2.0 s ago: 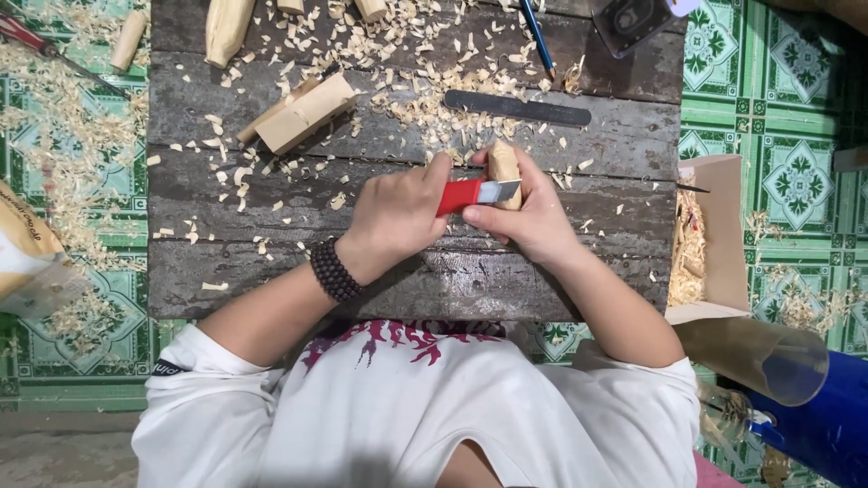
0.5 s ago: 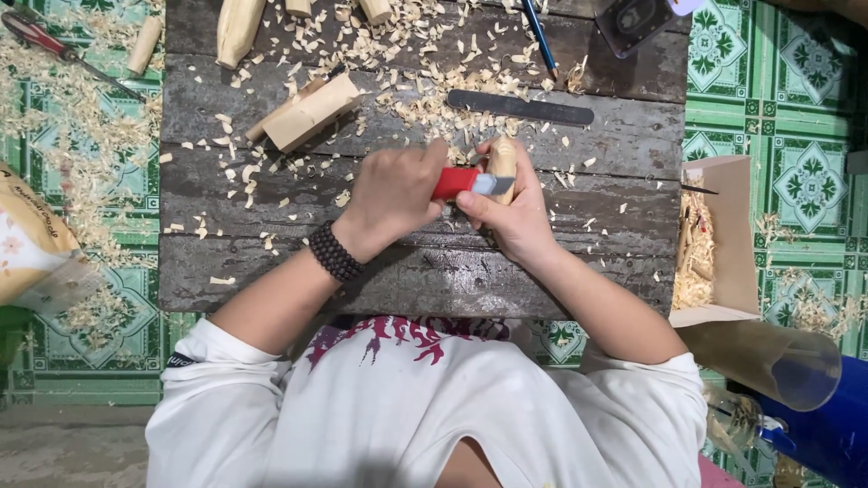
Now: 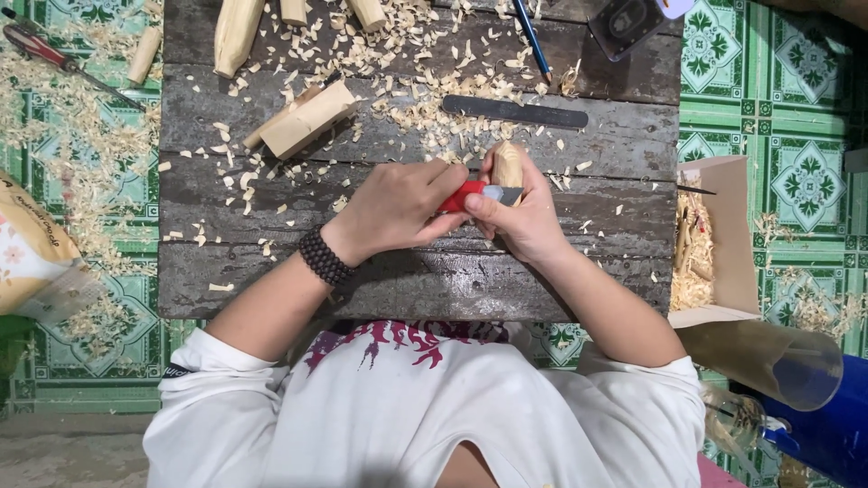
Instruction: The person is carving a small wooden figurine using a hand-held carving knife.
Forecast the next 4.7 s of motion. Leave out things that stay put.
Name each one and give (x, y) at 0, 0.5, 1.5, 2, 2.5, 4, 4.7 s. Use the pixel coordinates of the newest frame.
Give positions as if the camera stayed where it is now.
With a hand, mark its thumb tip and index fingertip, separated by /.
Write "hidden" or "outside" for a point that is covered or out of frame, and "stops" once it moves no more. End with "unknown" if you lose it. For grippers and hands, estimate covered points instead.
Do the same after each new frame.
red-handled carving knife: (472, 194) (471, 182) (465, 184) (462, 187) (461, 184) (463, 179) (461, 176)
left hand: (464, 208)/(462, 175) (463, 203)/(459, 167) (427, 194)/(432, 176) (431, 194)/(435, 176) (429, 194)/(431, 173) (431, 191)/(427, 179) (431, 194)/(425, 180)
right hand: (465, 196)/(485, 163) (462, 195)/(479, 148) (459, 191)/(481, 157) (460, 188)/(485, 160) (462, 187)/(485, 161) (467, 180)/(482, 162) (473, 179)/(487, 153)

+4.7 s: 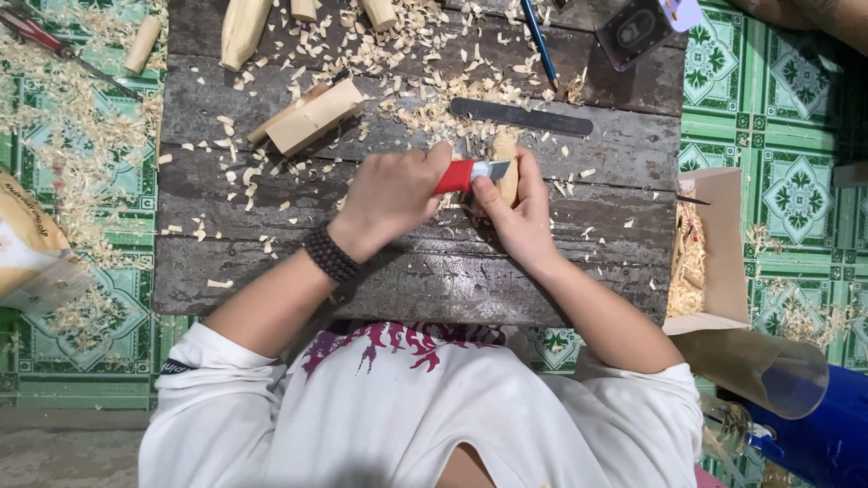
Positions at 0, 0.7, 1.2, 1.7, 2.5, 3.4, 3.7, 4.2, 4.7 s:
red-handled carving knife: (462, 174) (466, 176) (466, 170) (442, 151) (449, 157) (447, 160) (447, 162) (448, 152) (453, 163)
small partly carved wooden figurine: (505, 167) (507, 166) (506, 178) (767, 462) outside outside outside (540, 135) (513, 155)
left hand: (432, 191)/(427, 176) (431, 189)/(430, 176) (431, 187)/(432, 169) (425, 168)/(417, 137) (428, 183)/(423, 156) (432, 177)/(423, 145) (432, 175)/(424, 146) (438, 180)/(433, 148) (434, 187)/(433, 160)
right hand: (477, 177)/(491, 151) (467, 181)/(482, 154) (470, 176)/(480, 165) (690, 458)/(676, 461) (670, 464)/(602, 468) outside outside (488, 169)/(523, 113) (470, 186)/(496, 134)

